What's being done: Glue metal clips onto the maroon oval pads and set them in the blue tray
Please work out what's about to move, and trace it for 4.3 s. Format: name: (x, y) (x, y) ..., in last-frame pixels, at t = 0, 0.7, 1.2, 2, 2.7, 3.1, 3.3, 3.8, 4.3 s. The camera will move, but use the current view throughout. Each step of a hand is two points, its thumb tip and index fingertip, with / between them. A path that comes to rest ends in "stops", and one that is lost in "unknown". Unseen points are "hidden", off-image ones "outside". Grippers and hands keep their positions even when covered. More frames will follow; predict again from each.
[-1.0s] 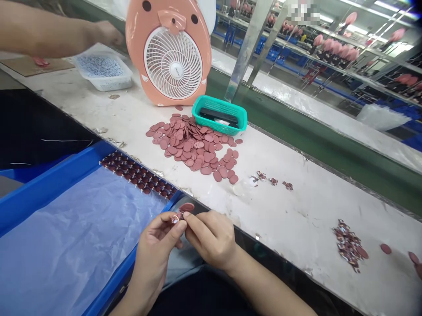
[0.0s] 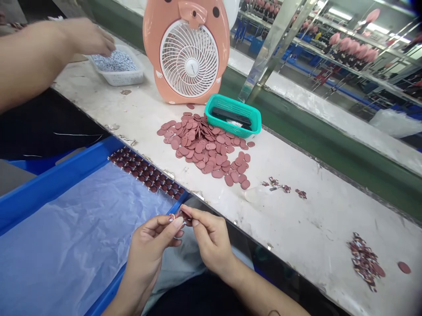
maroon oval pad with metal clip: (182, 217) (185, 220) (155, 198) (155, 192) hidden hidden hidden hidden hidden
translucent glue bottle: (256, 195) (256, 195) (256, 195) (256, 195) (271, 209) (259, 223) (254, 228) (317, 260) (307, 299)
maroon oval pad: hidden hidden hidden hidden (221, 206) (234, 241) (236, 257) (220, 242) (226, 250)
left hand: (185, 219)/(179, 221) (188, 223)/(180, 222) (155, 198)/(152, 201) (161, 192)/(156, 192) (215, 210)/(224, 210) (235, 235)/(230, 236) (237, 258)/(232, 254) (222, 244)/(219, 225) (231, 255)/(224, 233)
right hand: (194, 222)/(182, 207) (197, 222)/(184, 208) (237, 222)/(237, 205) (251, 223)/(253, 208) (264, 214)/(261, 205) (238, 237)/(246, 220) (236, 246)/(240, 220) (326, 278)/(298, 235) outside/(292, 264)

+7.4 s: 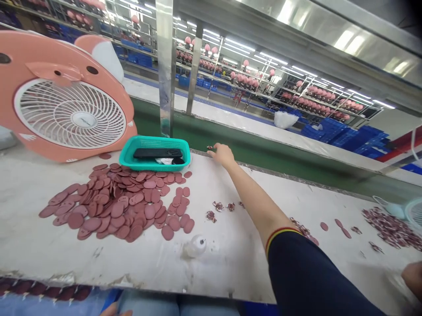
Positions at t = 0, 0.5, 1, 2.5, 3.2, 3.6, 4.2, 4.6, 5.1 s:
small metal clip: (210, 148) (229, 156) outside outside outside outside outside outside outside
right hand: (210, 151)/(214, 149) (227, 151)/(228, 151) outside/(237, 313) outside outside outside outside unknown

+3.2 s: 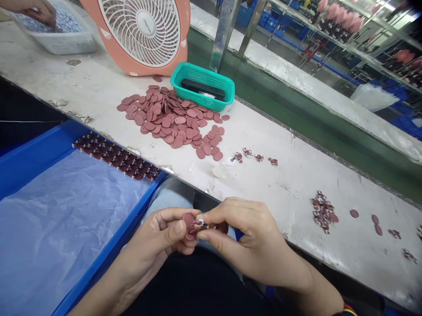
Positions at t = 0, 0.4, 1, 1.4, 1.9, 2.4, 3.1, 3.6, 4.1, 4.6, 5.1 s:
maroon oval pad: (189, 225) (187, 228) (187, 234) (185, 225) (179, 218) (178, 219) (177, 211) (139, 189) (135, 183) (141, 182) hidden
small metal clip: (200, 224) (197, 233) (196, 243) (192, 228) (182, 219) (181, 222) (179, 218) (129, 198) (129, 187) hidden hidden
left hand: (189, 221)/(198, 218) (187, 228)/(194, 218) (186, 240)/(193, 222) (181, 224)/(193, 219) (173, 214)/(189, 213) (180, 218)/(190, 211) (164, 208)/(187, 199) (139, 198)/(137, 204) (138, 182)/(135, 184) (142, 182)/(138, 183) (163, 166)/(158, 155)
right hand: (200, 234)/(198, 227) (197, 241)/(195, 236) (199, 248)/(196, 240) (190, 261)/(195, 215) (188, 227)/(181, 210) (184, 228)/(178, 222) (181, 221)/(178, 216) (140, 204)/(135, 200) (173, 205)/(167, 203) (183, 203)/(177, 199) (216, 177)/(230, 163)

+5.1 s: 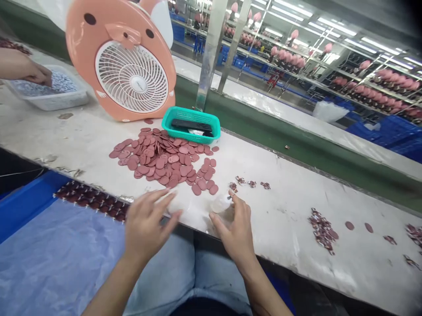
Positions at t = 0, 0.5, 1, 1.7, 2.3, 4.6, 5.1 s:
translucent glue bottle: (221, 204) (246, 229) (233, 246) (276, 297) (270, 293) (223, 201) (223, 201)
maroon oval pad: hidden (204, 234) (213, 268) (202, 263) (202, 262) hidden hidden
small metal clip: hidden hidden hidden (237, 134) (237, 134) (237, 134) (286, 141)
left hand: (162, 212)/(156, 200) (197, 236)/(205, 234) (215, 271)/(214, 255) (202, 261)/(201, 249) (200, 260)/(201, 249) unknown
right hand: (218, 216)/(230, 200) (238, 236)/(233, 228) (231, 258)/(228, 234) outside/(266, 271) (275, 307)/(259, 269) (250, 160)/(250, 150) (273, 132)/(276, 133)

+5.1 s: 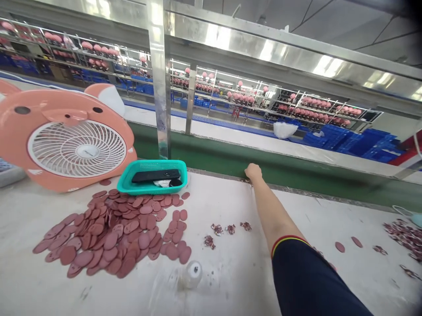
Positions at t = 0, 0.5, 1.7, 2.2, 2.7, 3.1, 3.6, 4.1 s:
small metal clip: (247, 179) outside hidden hidden hidden hidden hidden hidden
right hand: (240, 166)/(243, 166) (234, 315)/(225, 294) outside unknown

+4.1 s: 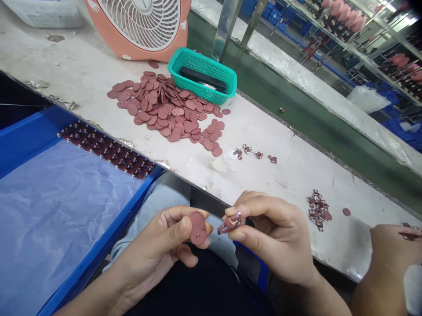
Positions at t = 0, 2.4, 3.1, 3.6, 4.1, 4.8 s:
translucent glue bottle: (223, 162) (223, 162) (223, 162) (223, 162) (223, 162) (273, 210)
small metal clip: (229, 223) (241, 180) (232, 179) stops
maroon oval pad: hidden hidden hidden (187, 231) (187, 242) (187, 217)
right hand: (226, 234)/(227, 218) (241, 183)/(245, 180) (217, 204)/(216, 194) (187, 237)/(187, 233) (216, 191)/(214, 193) (259, 214)/(263, 194)

